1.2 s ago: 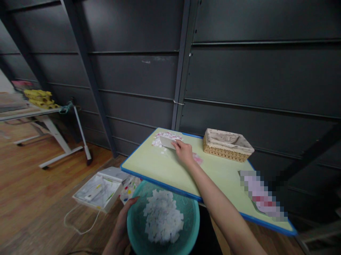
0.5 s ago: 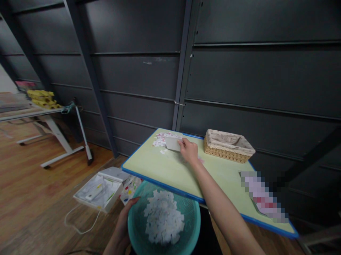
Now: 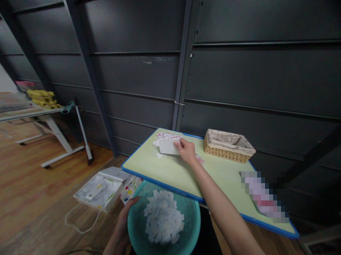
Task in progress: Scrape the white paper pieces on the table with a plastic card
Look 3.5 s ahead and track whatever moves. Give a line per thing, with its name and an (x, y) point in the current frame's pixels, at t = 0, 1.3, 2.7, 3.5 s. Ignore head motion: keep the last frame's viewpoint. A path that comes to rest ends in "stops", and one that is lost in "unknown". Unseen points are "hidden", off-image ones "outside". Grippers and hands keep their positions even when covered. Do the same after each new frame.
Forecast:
small clump of white paper pieces: (160, 155) (160, 162) hidden hidden

